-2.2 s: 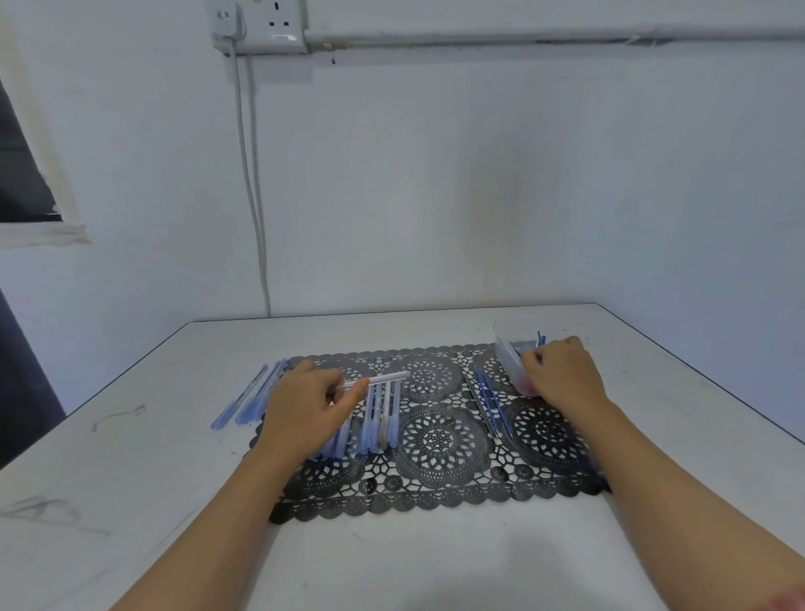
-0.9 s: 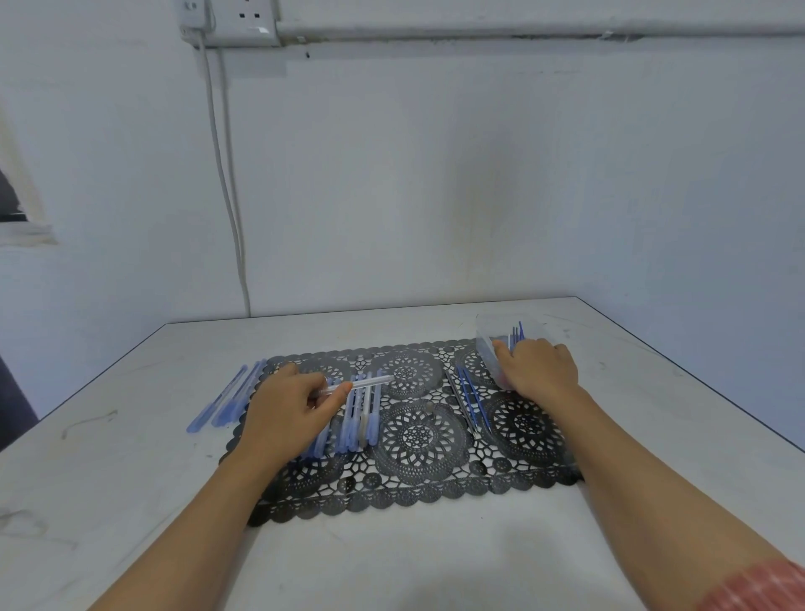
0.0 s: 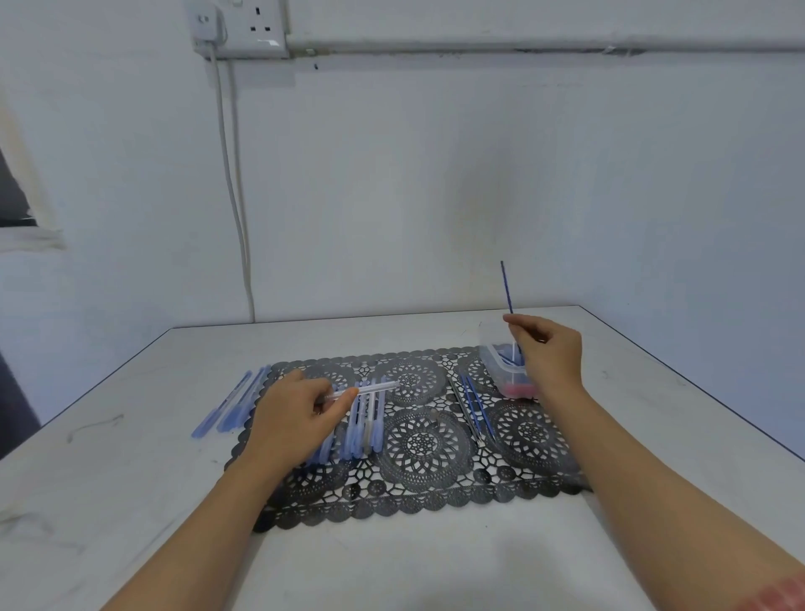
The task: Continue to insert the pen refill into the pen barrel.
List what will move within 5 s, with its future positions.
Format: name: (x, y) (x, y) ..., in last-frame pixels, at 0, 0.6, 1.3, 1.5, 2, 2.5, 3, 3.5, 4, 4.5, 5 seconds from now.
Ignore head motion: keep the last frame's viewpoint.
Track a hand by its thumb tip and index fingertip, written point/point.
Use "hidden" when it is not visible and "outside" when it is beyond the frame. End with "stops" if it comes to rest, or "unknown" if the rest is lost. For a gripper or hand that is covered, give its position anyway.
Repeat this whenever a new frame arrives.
thin blue pen refill: (509, 306) (432, 359) (419, 367) (416, 369) (407, 375) (395, 379) hidden hidden hidden hidden hidden
left hand: (354, 392)/(317, 417) (351, 389)/(317, 416) (352, 387)/(321, 415) (353, 388)/(321, 415) (355, 384)/(323, 412) (363, 385)/(331, 411) (369, 386)/(338, 410) (363, 386)/(331, 411) (357, 385)/(326, 411) (361, 384)/(330, 411) (364, 387)/(333, 414)
right hand: (515, 325)/(506, 314) (450, 364)/(432, 349) (445, 399)/(399, 365) (444, 399)/(401, 368) (422, 372)/(428, 367) (421, 380)/(420, 366) (426, 388)/(405, 354) (432, 391)/(416, 383) (421, 412)/(417, 407) (422, 387)/(416, 366) (414, 388)/(410, 368)

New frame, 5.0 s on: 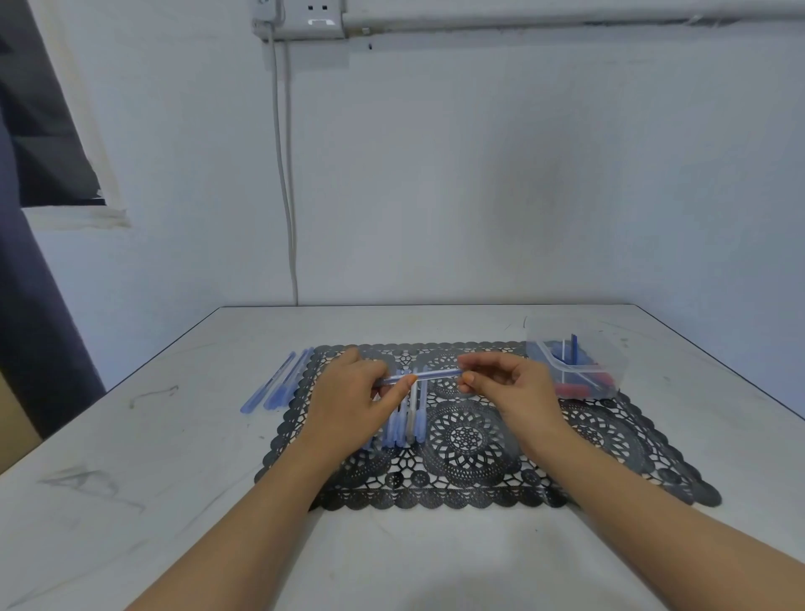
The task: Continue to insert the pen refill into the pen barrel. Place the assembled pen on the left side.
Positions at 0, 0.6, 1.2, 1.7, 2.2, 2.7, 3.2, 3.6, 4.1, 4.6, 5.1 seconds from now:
clear pen barrel with grey cap: (411, 377) (415, 379) (411, 372) (412, 375) (416, 379) (415, 377) (416, 378) (388, 346) (250, 357) (241, 381) (255, 379)
clear pen barrel with blue cap: (421, 411) (421, 411) (421, 411) (421, 411) (421, 411) (421, 411) (421, 411) (421, 411) (421, 411) (426, 398) (435, 401)
left hand: (412, 376)/(379, 400) (414, 379)/(382, 400) (410, 374)/(380, 398) (412, 375)/(382, 399) (412, 376)/(381, 400) (413, 377)/(383, 397) (419, 380)/(391, 382) (383, 354)/(378, 351) (248, 367)/(250, 360) (236, 395)/(234, 374) (241, 392)/(244, 374)
right hand: (462, 380)/(459, 359) (465, 371)/(456, 361) (464, 369)/(457, 371) (464, 367)/(459, 375) (468, 365)/(466, 386) (465, 366)/(459, 377) (464, 361)/(475, 405) (451, 383)/(452, 406) (427, 416)/(414, 405) (433, 417)/(420, 412) (442, 414)/(437, 412)

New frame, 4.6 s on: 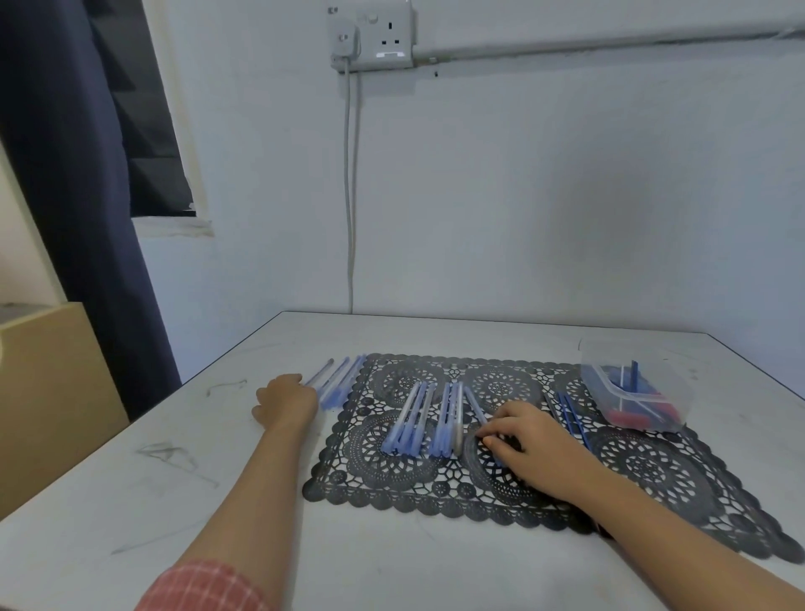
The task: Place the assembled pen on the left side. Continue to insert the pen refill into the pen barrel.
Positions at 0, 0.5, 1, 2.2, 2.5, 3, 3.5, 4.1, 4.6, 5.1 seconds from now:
clear pen barrel with blue cap: (478, 411) (486, 414) (499, 401) (499, 391) (485, 386) (480, 396) (472, 393) (473, 398) (459, 387) (462, 388)
left hand: (296, 392)/(295, 373) (301, 390)/(304, 374) (312, 383)/(316, 381) (474, 404)/(473, 394) (462, 390)/(461, 387) (469, 396)/(443, 408) (465, 393)/(441, 407) (470, 398)/(443, 412) (458, 387)/(436, 400) (459, 389)/(436, 403)
right hand: (481, 432)/(468, 425) (490, 430)/(485, 427) (509, 415)/(497, 385) (505, 390)/(517, 386) (508, 391)/(497, 380) (507, 398)/(506, 397) (508, 397)/(492, 386) (507, 404)/(495, 375) (508, 401)/(490, 374) (518, 402)/(497, 376)

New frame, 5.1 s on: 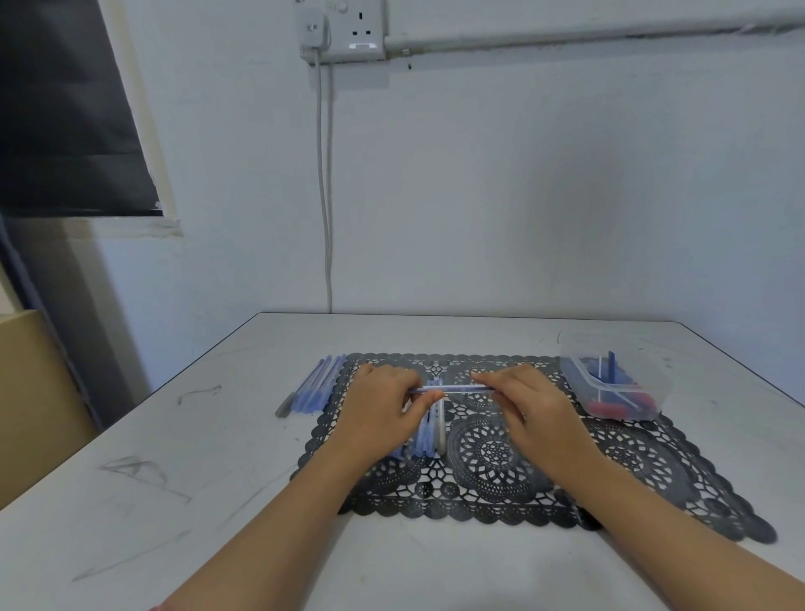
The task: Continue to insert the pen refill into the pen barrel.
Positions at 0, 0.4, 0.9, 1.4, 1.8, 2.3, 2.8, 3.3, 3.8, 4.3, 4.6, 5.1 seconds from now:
clear pen barrel with blue cap: (441, 388) (441, 389) (437, 388) (435, 389) (435, 389) (434, 390) (427, 378) stops
left hand: (440, 388)/(418, 402) (441, 389)/(418, 403) (438, 386)/(412, 403) (434, 389)/(406, 403) (435, 388)/(407, 404) (434, 389)/(404, 406) (423, 377)/(392, 400) (415, 375)/(383, 398) (416, 375)/(386, 397) (418, 377)/(388, 399) stops
right hand: (499, 398)/(478, 372) (494, 398)/(479, 375) (497, 404)/(481, 380) (495, 396)/(483, 391) (497, 396)/(481, 391) (494, 394)/(475, 383) (518, 374)/(501, 342) (501, 380)/(499, 386) (495, 412)/(487, 410) (496, 418)/(479, 412) (492, 422)/(473, 407) (517, 392)/(495, 374)

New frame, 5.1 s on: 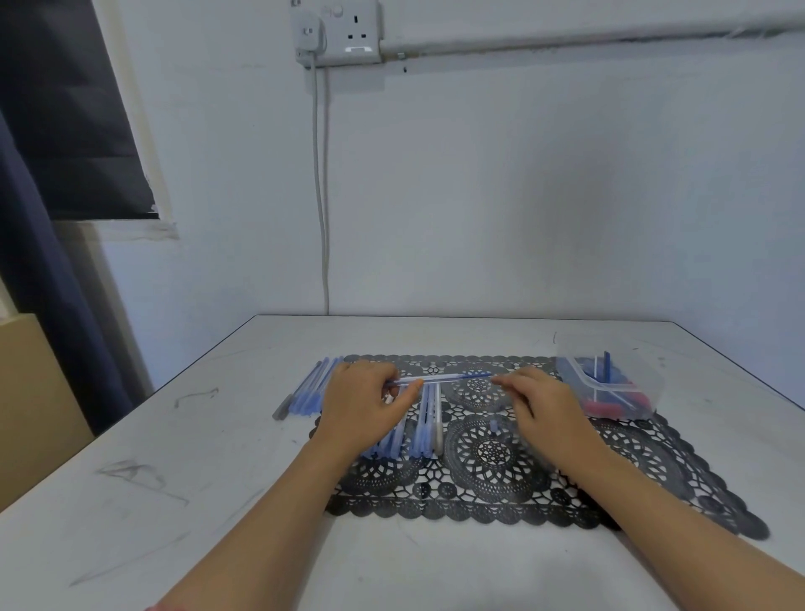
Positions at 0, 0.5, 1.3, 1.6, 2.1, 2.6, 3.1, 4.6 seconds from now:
blue ink refill: (474, 374) (474, 380) (475, 388) (473, 383) (514, 376) (550, 421) stops
right hand: (513, 392)/(491, 374) (496, 405)/(463, 372) (497, 397)/(493, 386) (521, 403)/(492, 380) (543, 383)/(530, 370) (545, 406)/(536, 410) (542, 400)/(525, 400) (595, 359)/(611, 399)

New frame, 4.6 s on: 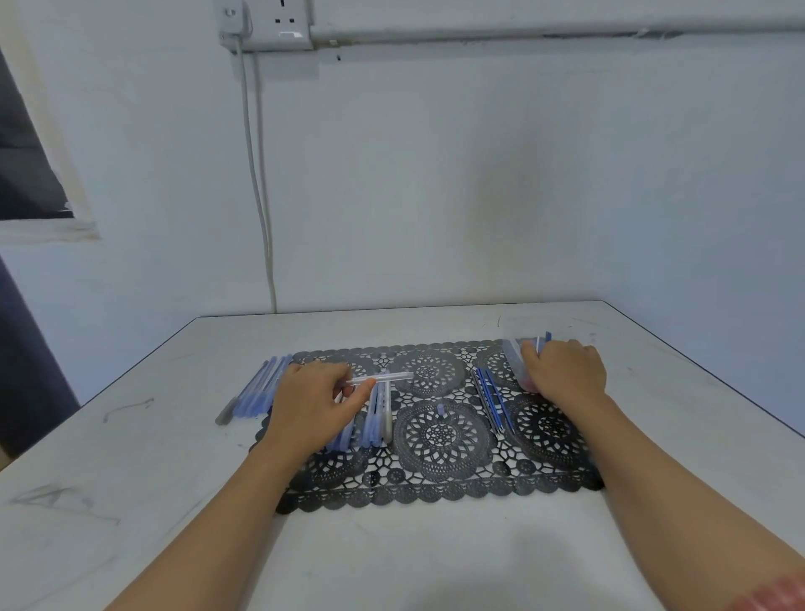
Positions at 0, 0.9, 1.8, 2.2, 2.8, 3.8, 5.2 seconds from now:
thin blue pen refill: hidden hidden (535, 324) (537, 309) hidden hidden (444, 367)
right hand: (531, 339)/(547, 374) (531, 337)/(539, 357) (545, 345)/(537, 337) (551, 327)/(537, 322) (461, 359)/(452, 351) (467, 391)/(421, 362) (438, 368)/(452, 346)

